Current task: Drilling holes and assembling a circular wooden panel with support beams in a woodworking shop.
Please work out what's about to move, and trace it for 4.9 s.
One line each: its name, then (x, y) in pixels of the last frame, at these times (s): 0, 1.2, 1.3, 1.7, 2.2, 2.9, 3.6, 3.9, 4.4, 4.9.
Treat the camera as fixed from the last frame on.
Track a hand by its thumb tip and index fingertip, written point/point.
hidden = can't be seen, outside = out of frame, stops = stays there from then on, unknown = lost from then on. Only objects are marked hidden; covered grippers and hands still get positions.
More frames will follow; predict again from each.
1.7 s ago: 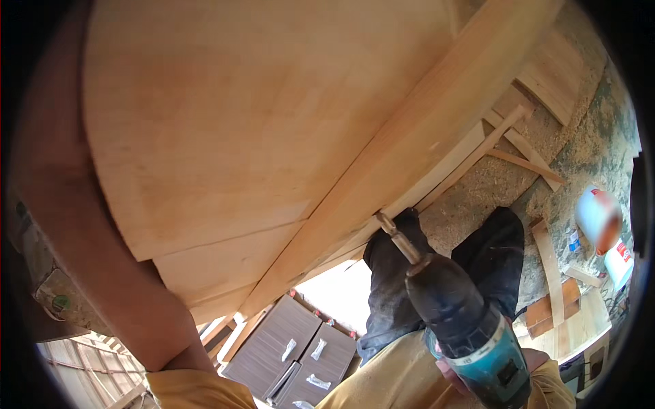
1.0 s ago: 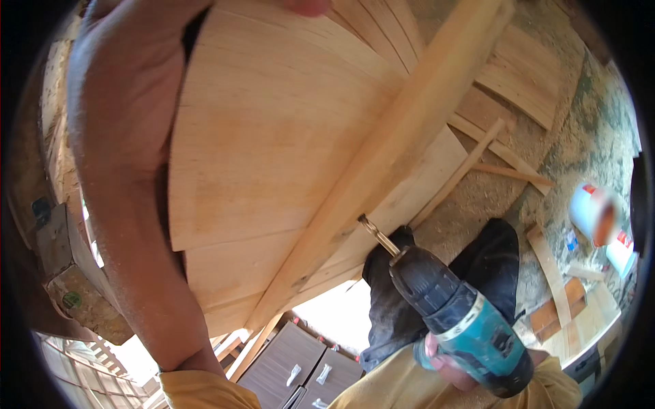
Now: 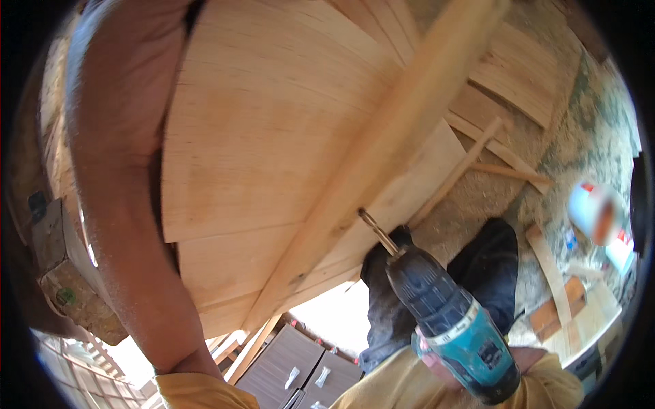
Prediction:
teal cordless drill: (461, 332) (471, 328) (474, 331) (502, 295) (510, 378) outside outside outside hidden hidden
short drill bit: (379, 232) (387, 225) (388, 217) (424, 199) (522, 342) hidden hidden hidden hidden hidden
right hand: (435, 320)/(407, 330) (391, 324)/(392, 353) (408, 332)/(415, 358) (461, 337)/(464, 296) (495, 401)/(503, 359) outside outside outside unknown

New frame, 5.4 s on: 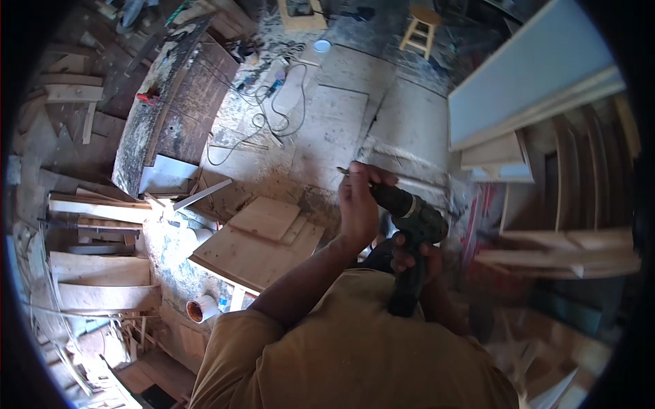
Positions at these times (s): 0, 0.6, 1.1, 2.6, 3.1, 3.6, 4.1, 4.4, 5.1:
teal cordless drill: (414, 227) (435, 98) (374, 26) (276, 29) stops
left hand: (353, 164)/(373, 175) (276, 196)/(279, 197) (273, 18)/(273, 16) (266, 44)/(268, 45) (255, 51)/(256, 52) (258, 65)/(257, 67) (261, 61)/(261, 63) (260, 68)/(260, 69) (262, 69)/(262, 69)
right hand: (427, 248)/(402, 232) (439, 98)/(432, 94) (374, 24)/(370, 29) (275, 30)/(275, 33) stops

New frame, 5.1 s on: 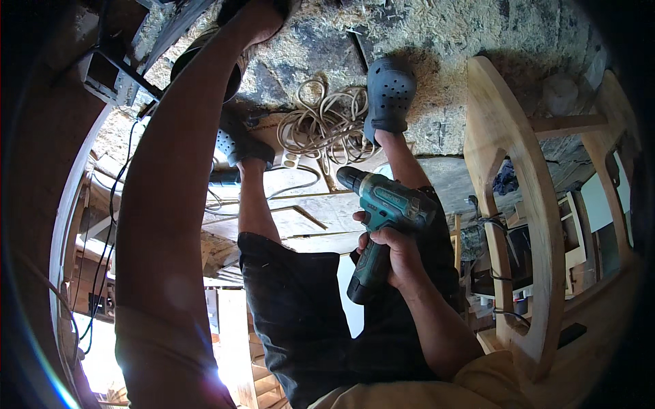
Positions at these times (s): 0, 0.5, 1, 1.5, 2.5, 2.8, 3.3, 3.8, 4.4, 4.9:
left hand: (260, 22)/(262, 17) (266, 30)/(267, 26) (272, 5)/(271, 9) (216, 126)/(212, 121) (259, 33)/(262, 29) (282, 32)/(282, 26) (283, 42)/(287, 31) (276, 26)/(271, 22) (294, 41)/(292, 31) (282, 49)/(278, 43)
right hand: (374, 237)/(369, 205) (369, 236)/(364, 206) (369, 237)/(363, 207) (371, 236)/(365, 207) (377, 236)/(372, 206) (381, 235)/(377, 205) (382, 236)/(379, 205) (376, 238)/(373, 207) (360, 237)/(353, 225) (360, 236)/(354, 219)

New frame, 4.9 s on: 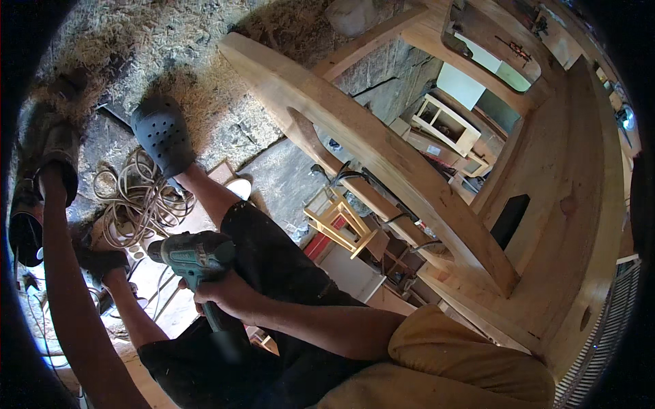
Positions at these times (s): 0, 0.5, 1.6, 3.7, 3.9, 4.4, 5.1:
teal cordless drill: (199, 262) (212, 248) outside outside outside (265, 408) outside
long drill bit: hidden hidden hidden (286, 407) (281, 407) (266, 402) outside
left hand: (75, 157)/(71, 153) (57, 199)/(57, 184) unknown
right hand: (195, 299)/(183, 285) (211, 286)/(194, 264) outside outside outside outside/(262, 408) outside

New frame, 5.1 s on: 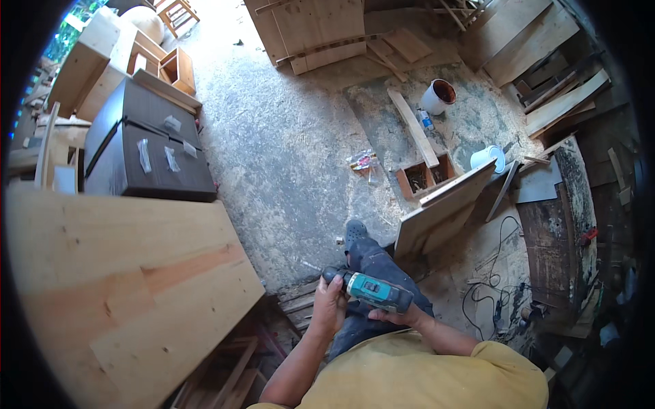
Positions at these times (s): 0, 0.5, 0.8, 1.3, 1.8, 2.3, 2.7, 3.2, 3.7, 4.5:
teal cordless drill: (372, 291) (392, 110) (359, 28) outside outside outside outside outside (327, 10) (337, 14)
long drill bit: (311, 266) (312, 81) (308, 19) outside outside outside outside (308, 0) (289, 16) (318, 7)
left hand: (338, 279)/(341, 273) (297, 253)/(300, 246) (264, 140)/(262, 154) (272, 44)/(271, 46) outside outside (291, 43)/(296, 42) (261, 27)/(256, 35) (277, 13)/(284, 18) outside
right hand: (370, 318)/(366, 291) (384, 118)/(368, 123) (357, 23)/(346, 43) outside/(345, 1) outside/(343, 1) outside/(347, 3) outside/(359, 0) outside (321, 7)/(321, 17) (330, 16)/(334, 19)

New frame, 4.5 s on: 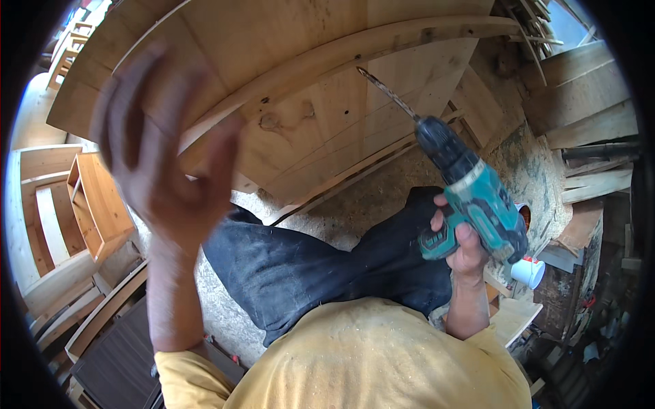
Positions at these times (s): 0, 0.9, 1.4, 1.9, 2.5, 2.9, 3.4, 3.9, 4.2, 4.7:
teal cordless drill: (479, 204) (489, 212) (494, 247) (488, 243) (481, 249) (490, 251) (487, 264) (495, 257) (483, 260) (473, 251)
long drill bit: (387, 92) (387, 85) (402, 113) (400, 116) (399, 117) (402, 120) (400, 115) (406, 112) (394, 118) (386, 107)
left hand: (220, 112)/(208, 69) (238, 9)/(179, 26) (247, 15)/(167, 19) (235, 23)/(163, 21) (229, 14)/(155, 16) (215, 29)/(148, 24) (207, 20)/(144, 18) outside/(152, 3) (206, 29)/(135, 24) (208, 27)/(145, 30)
right hand: (463, 228)/(453, 188) (456, 242)/(463, 193) (459, 272)/(453, 235) (449, 270)/(458, 228) (438, 272)/(430, 251) (440, 280)/(441, 245) (439, 283)/(442, 248) (431, 287)/(443, 249) (417, 294)/(437, 250) (422, 274)/(432, 236)

